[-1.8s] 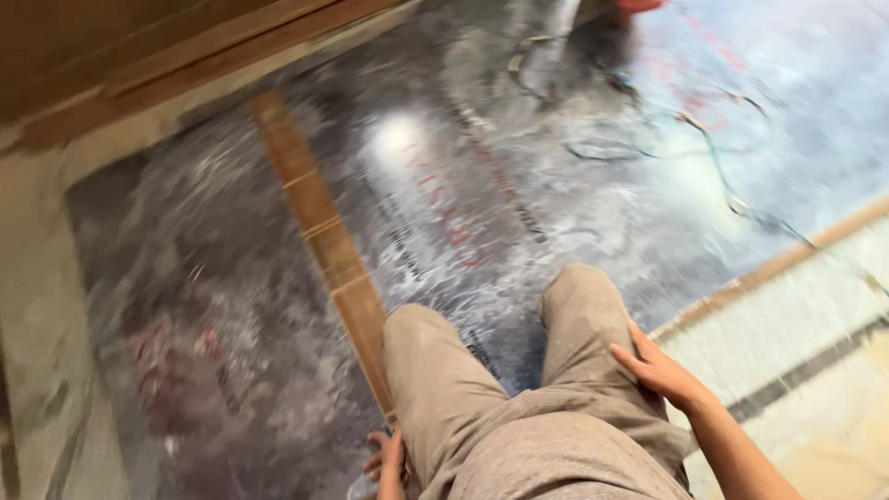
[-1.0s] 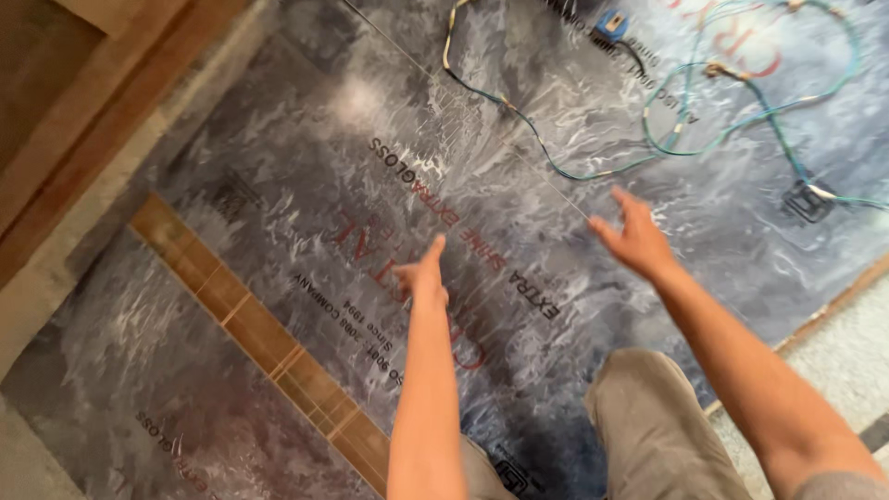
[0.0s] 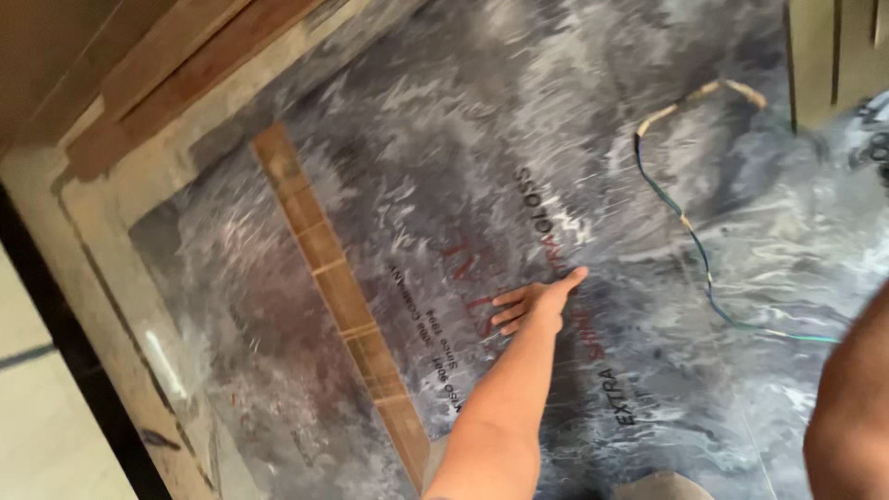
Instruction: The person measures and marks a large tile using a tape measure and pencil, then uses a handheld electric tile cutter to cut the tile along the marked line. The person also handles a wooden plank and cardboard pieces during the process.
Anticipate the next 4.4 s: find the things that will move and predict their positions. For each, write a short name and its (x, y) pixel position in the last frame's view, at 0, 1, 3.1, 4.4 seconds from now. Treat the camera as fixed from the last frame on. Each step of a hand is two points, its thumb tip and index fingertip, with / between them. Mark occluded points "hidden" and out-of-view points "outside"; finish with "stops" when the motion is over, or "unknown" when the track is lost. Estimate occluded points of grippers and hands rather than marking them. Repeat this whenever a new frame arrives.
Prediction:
red electric tile cutter with blue blade: (840, 56) (392, 409) (413, 342) (413, 342)
blue and white tape measure: hidden hidden (737, 331) (356, 343)
left hand: (587, 275)/(494, 308) (447, 473)/(430, 458) (462, 463)/(444, 451) (314, 398)/(330, 408)
right hand: outside (469, 375)/(463, 346) (683, 383)/(695, 373) (284, 404)/(299, 378)

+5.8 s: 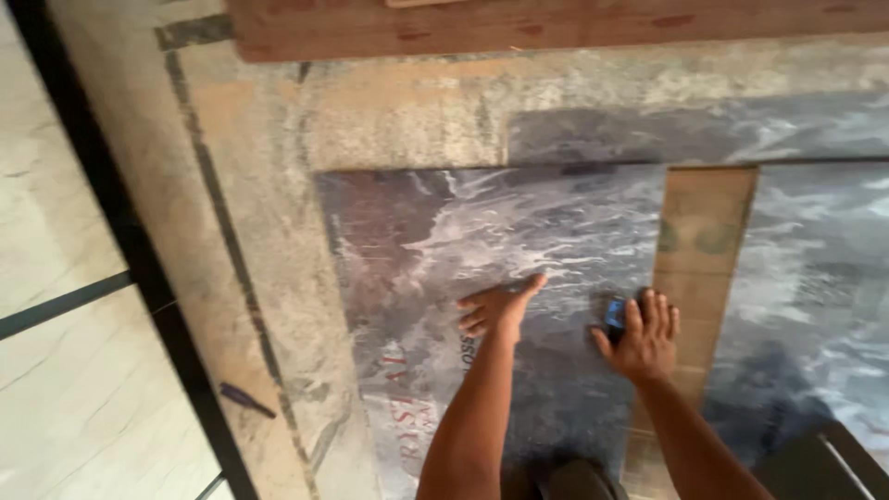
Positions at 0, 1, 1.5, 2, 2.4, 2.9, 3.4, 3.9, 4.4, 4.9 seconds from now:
blue and white tape measure: (615, 317) (611, 320) (636, 374) hidden hidden hidden hidden hidden hidden hidden
left hand: (536, 272)/(458, 309) (504, 273)/(470, 281) (524, 260)/(496, 270) (372, 234)/(345, 221) (364, 248)/(348, 228) (345, 199)/(335, 188) (349, 193)/(342, 180) (352, 195)/(319, 150) (357, 169)/(342, 149) (354, 174)/(340, 152)
right hand: (589, 324)/(629, 292) (600, 324)/(626, 303) (617, 365)/(662, 362) (400, 476)/(416, 496) (373, 448)/(381, 466) (369, 431)/(370, 445) stops

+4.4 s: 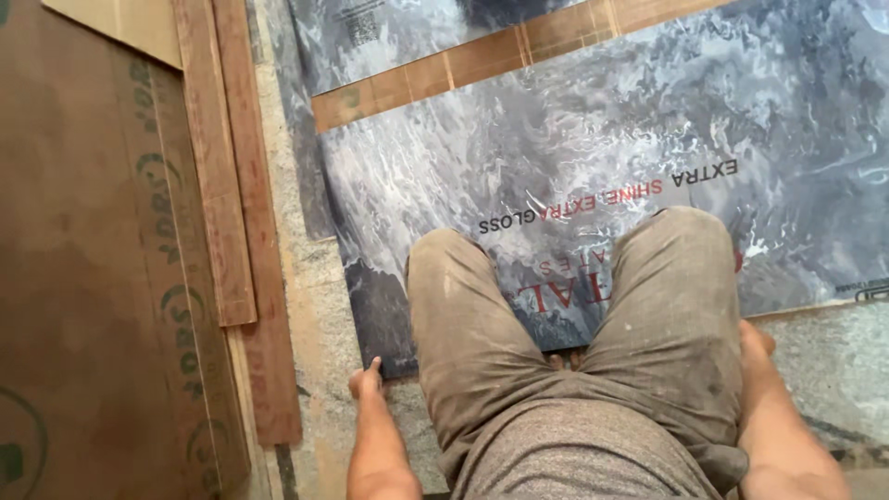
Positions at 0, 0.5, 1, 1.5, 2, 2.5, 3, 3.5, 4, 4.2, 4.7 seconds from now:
blue and white tape measure: hidden hidden hidden (470, 83) (389, 55) (404, 60) (393, 54) (390, 53) (436, 38) (541, 126) (537, 259)
tan cardboard piece: (125, 25) (125, 25) (125, 25) (121, 22) (118, 20) (115, 17) (126, 160) (137, 168) stops
left hand: (378, 348)/(370, 364) (377, 347)/(367, 363) (399, 336)/(381, 321) (343, 242)/(322, 244) unknown
right hand: (714, 325)/(747, 332) (712, 317)/(744, 323) (687, 251)/(721, 255) (457, 88)/(461, 74) (382, 66)/(380, 36) (393, 82)/(394, 45) (384, 70)/(388, 42) (386, 65)/(380, 40) (436, 43)/(432, 36) (522, 104)/(521, 116) (545, 237)/(528, 239)

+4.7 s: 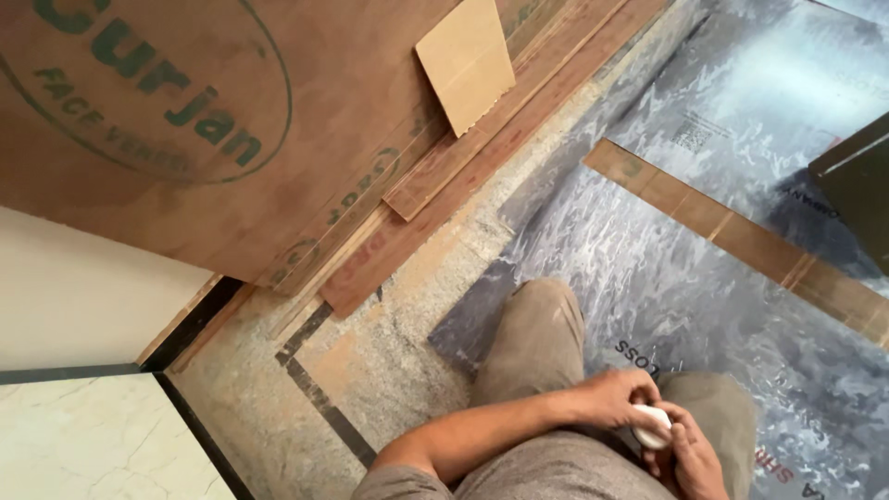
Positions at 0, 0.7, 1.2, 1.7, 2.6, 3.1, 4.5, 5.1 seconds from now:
blue and white tape measure: (651, 426) (764, 426) (778, 354) (804, 349) (793, 363) (762, 345) hidden hidden
left hand: (663, 426)/(651, 406) (544, 233)/(526, 243) (546, 186)/(542, 182) (555, 194)/(549, 187) (729, 357)/(737, 324) (729, 351)/(740, 324) unknown
right hand: (673, 420)/(652, 403) (741, 435)/(746, 421) (753, 371)/(762, 376) (772, 368)/(782, 365) (758, 365)/(769, 360) (753, 338)/(769, 331) (689, 281)/(693, 283) (695, 271)/(696, 272)

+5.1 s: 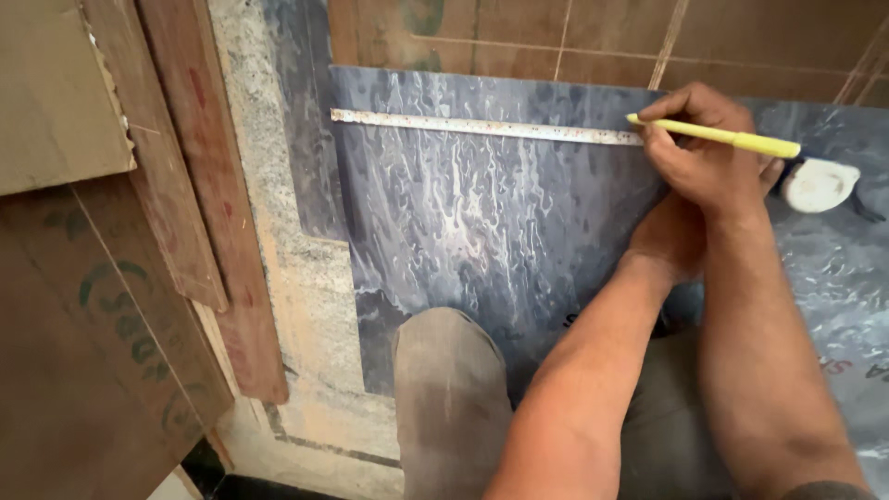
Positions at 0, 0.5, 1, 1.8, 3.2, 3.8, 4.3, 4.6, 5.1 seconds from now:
yellow pen: (714, 135) (695, 138) (697, 140) (700, 144) (693, 141) stops
right hand: (645, 123)/(648, 121) (633, 133)/(630, 130) (633, 141)/(630, 136) (637, 139)/(636, 135) (630, 135)/(630, 130) stops

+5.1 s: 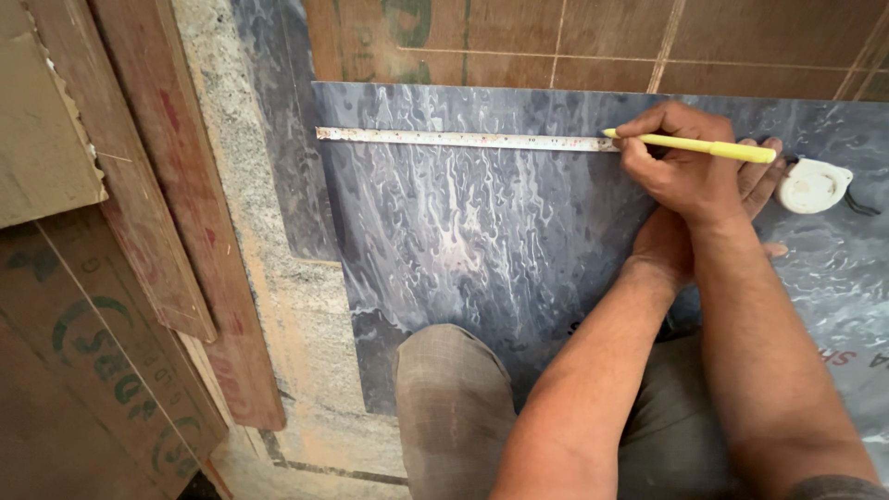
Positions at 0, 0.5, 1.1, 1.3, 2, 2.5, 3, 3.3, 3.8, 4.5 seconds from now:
blue and white tape measure: hidden (804, 152) (727, 311) (724, 339) (617, 384) (620, 408) (616, 402) (617, 408) (624, 401) (628, 399)
yellow pen: (690, 144) (825, 201) (729, 326) (725, 347) (615, 384) (622, 413) (620, 411) (614, 432) (574, 397) (573, 398)
right hand: (628, 139)/(627, 133) (772, 169)/(798, 135) (702, 310)/(710, 291) (705, 342)/(714, 316) (615, 385)/(621, 370) (611, 410)/(622, 399) (610, 407)/(623, 398) (604, 428)/(610, 410) (543, 402)/(543, 393) (544, 399)/(542, 390)

